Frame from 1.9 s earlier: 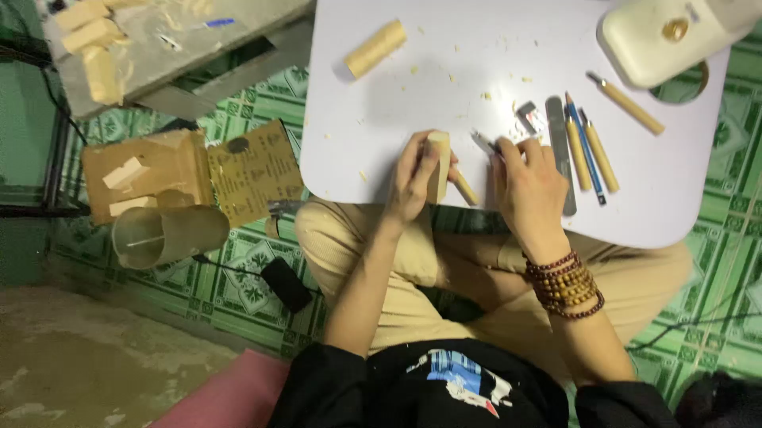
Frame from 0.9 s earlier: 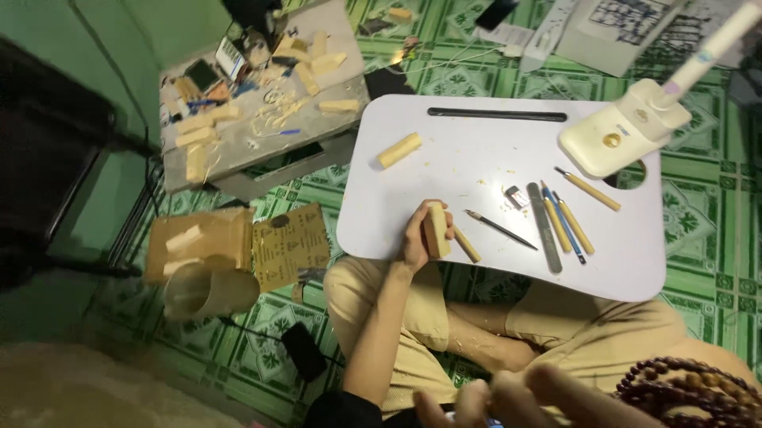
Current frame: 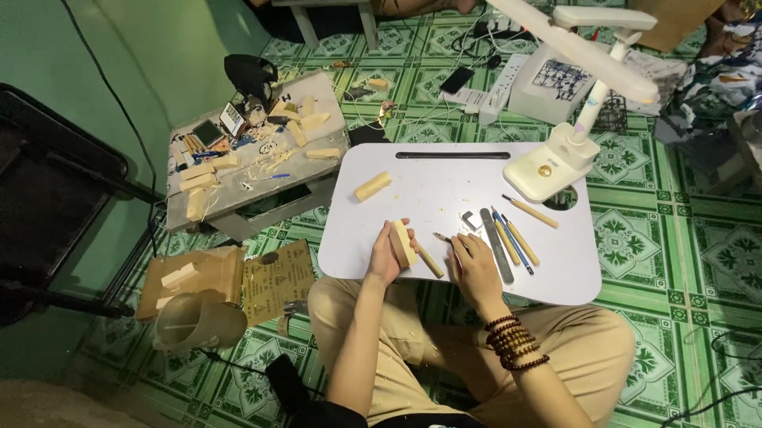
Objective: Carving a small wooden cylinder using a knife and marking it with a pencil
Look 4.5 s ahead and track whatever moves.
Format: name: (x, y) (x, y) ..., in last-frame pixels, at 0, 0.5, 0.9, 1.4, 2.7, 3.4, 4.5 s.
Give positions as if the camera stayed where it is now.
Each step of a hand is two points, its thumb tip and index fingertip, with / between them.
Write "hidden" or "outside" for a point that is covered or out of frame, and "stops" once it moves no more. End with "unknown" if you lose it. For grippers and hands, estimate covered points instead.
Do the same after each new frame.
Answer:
pale wooden block: (402, 244) (402, 238) (405, 237) (401, 232) (393, 225) stops
left hand: (386, 219)/(407, 220) (385, 216)/(407, 216) (393, 217)/(410, 215) (397, 211)/(411, 210) (378, 213)/(388, 203) (387, 211)/(392, 204) (389, 212)/(399, 203)
right hand: (450, 251)/(451, 238) (461, 239)/(461, 240) (453, 242)/(457, 236) stops

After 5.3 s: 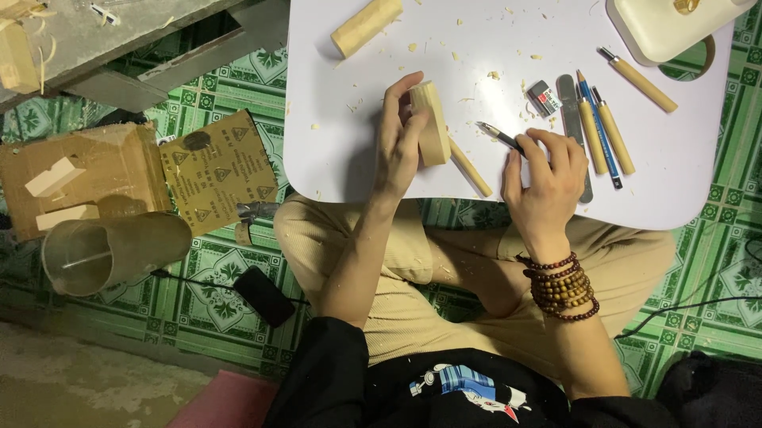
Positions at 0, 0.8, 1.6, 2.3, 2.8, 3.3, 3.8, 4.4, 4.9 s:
pale wooden block: (431, 124) (433, 125) (409, 105) (403, 113) (400, 105) (399, 111) (403, 115) (404, 122) (410, 115)
wooden-handled carving chisel: (467, 164) (467, 164) (467, 164) (467, 164) (467, 164) (467, 164) (467, 164) (453, 152) (462, 142)
left hand: (420, 113)/(421, 80) (426, 116)/(427, 81) (397, 102)/(375, 76) (402, 109)/(389, 71) (401, 106)/(390, 71) (403, 108)/(387, 78) (408, 107)/(393, 73) (400, 103)/(403, 75) (411, 107)/(408, 72)
right hand: (519, 147)/(519, 139) (517, 146)/(518, 139) (517, 147)/(519, 140) (518, 159)/(520, 153) (427, 209)/(428, 220) (398, 189)/(406, 194) (417, 214)/(413, 203) (455, 162)/(464, 146) (464, 151)/(456, 133)

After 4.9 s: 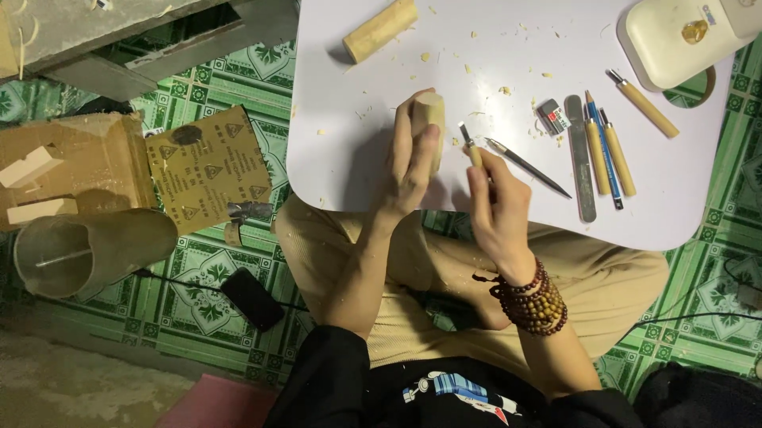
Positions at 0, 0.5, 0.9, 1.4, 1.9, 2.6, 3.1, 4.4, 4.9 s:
pale wooden block: (429, 131) (428, 127) (430, 144) (432, 160) hidden hidden (445, 158) stops
wooden-handled carving chisel: (476, 159) (460, 160) (500, 166) (551, 161) (487, 175) (483, 178) (525, 175) (518, 173) (504, 173)
left hand: (432, 124)/(428, 86) (449, 135)/(438, 98) (431, 168)/(422, 105) (444, 170)/(434, 148) (466, 144)/(443, 148) (471, 144)/(446, 149) (455, 152)/(436, 140) (477, 138)/(442, 153) (479, 138)/(445, 151)
right hand: (479, 169)/(471, 149) (463, 174)/(459, 140) (493, 185)/(501, 164) (541, 157)/(528, 152) (529, 132)/(507, 162) (519, 145)/(497, 177) (563, 151)/(525, 170) (540, 143)/(511, 179) (525, 143)/(500, 180)

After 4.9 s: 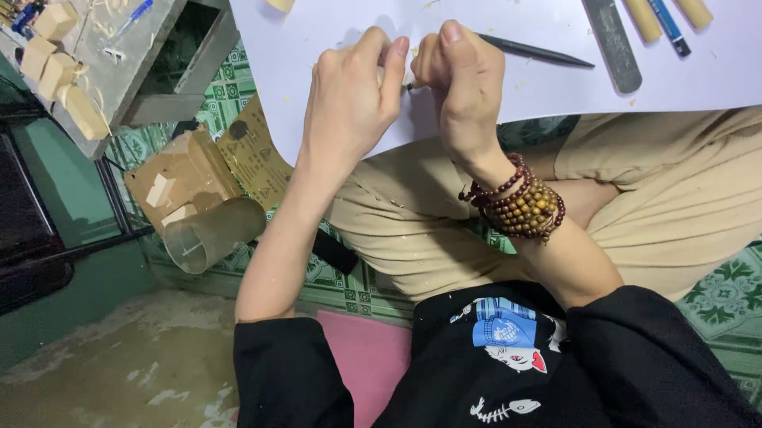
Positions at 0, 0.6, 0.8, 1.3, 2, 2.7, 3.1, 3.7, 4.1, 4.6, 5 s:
pale wooden block: (384, 83) (380, 87) (372, 111) (375, 148) (385, 117) (408, 70) (413, 104) (434, 152) (442, 155) (431, 158) (434, 160)
black-handled craft knife: (529, 51) (529, 51) (529, 51) (529, 51) (529, 51) (472, 37) (429, 131) (443, 196) (447, 196) (449, 172) (448, 186)
wooden-handled carving chisel: (416, 84) (445, 75) (492, 72) (471, 72) (460, 78) stops
left hand: (404, 44)/(381, 74) (396, 64)/(381, 82) (388, 111)/(373, 85) (385, 158)/(366, 119) (391, 124)/(371, 89) (429, 71)/(409, 28) (417, 106)/(408, 50) (465, 165)/(445, 116) (466, 165)/(455, 132) (451, 170)/(448, 142) (444, 177)/(451, 138)
right hand: (450, 28)/(451, 85) (487, 30)/(477, 73) (521, 33)/(499, 46) (477, 92)/(491, 63) (509, 45)/(506, 24) (504, 31)/(493, 18) (469, 106)/(464, 98) (488, 154)/(478, 150) (488, 159)/(484, 152) (501, 149)/(494, 142) (496, 163)/(491, 161)

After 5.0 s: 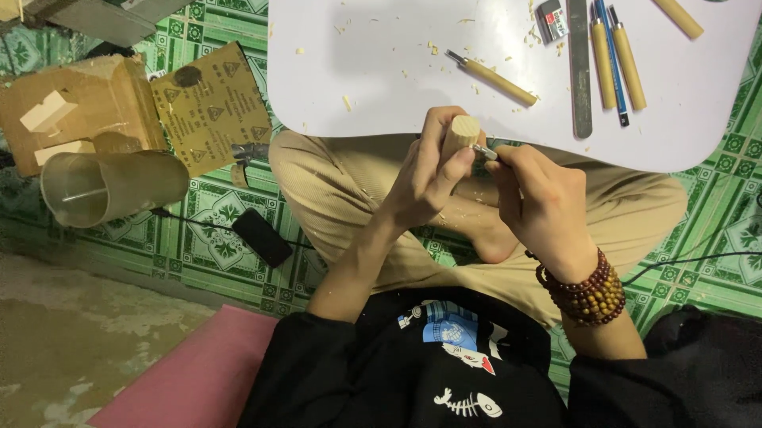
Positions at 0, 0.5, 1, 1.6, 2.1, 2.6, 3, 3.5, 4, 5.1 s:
left hand: (471, 153)/(474, 126) (488, 162)/(472, 151) (487, 155)/(475, 130) (484, 144)/(465, 144) (485, 152)/(473, 124) (485, 145)/(471, 139) (479, 148)/(483, 115) (491, 156)/(482, 129) (490, 141)/(481, 136) (491, 149)/(476, 145)
right hand: (496, 162)/(492, 159) (500, 163)/(491, 160) (496, 157)/(488, 156) (493, 152)/(492, 147) (500, 155)/(493, 153) (500, 148)/(495, 146) (504, 154)/(499, 151) (508, 159)/(505, 157) (503, 147)/(503, 137) (507, 157)/(506, 149)

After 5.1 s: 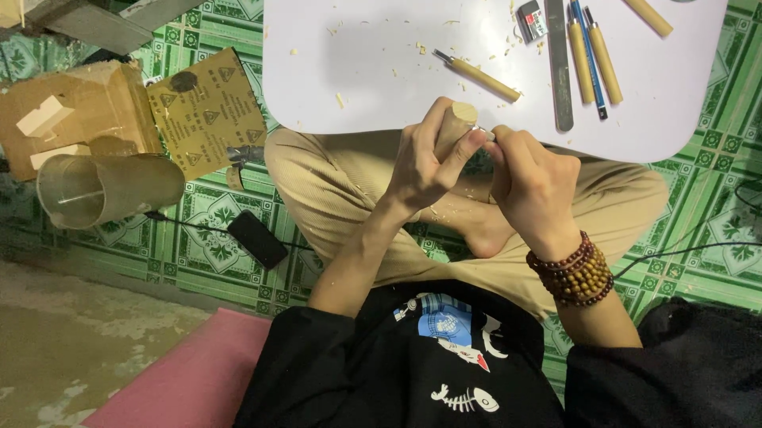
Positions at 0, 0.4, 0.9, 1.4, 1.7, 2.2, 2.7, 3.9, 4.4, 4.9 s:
black-handled craft knife: (491, 137) (490, 119) (487, 141) (485, 141) (488, 122) (479, 139) (482, 138) (485, 139) (486, 123) (500, 150)
left hand: (477, 136)/(464, 133) (474, 141)/(458, 137) (470, 141)/(471, 116) (479, 145)/(471, 120) (482, 137)/(472, 131) (470, 141)/(463, 104) (471, 134)/(464, 109) (474, 140)/(462, 112) (482, 141)/(469, 133) (471, 160)/(469, 117)
right hand: (494, 144)/(492, 137) (494, 135)/(493, 124) (492, 147)/(489, 138) (494, 149)/(488, 143) (492, 140)/(490, 127) (482, 146)/(478, 143) (482, 145)/(482, 138) (488, 148)/(485, 143) (492, 138)/(490, 131) (478, 146)/(476, 136)

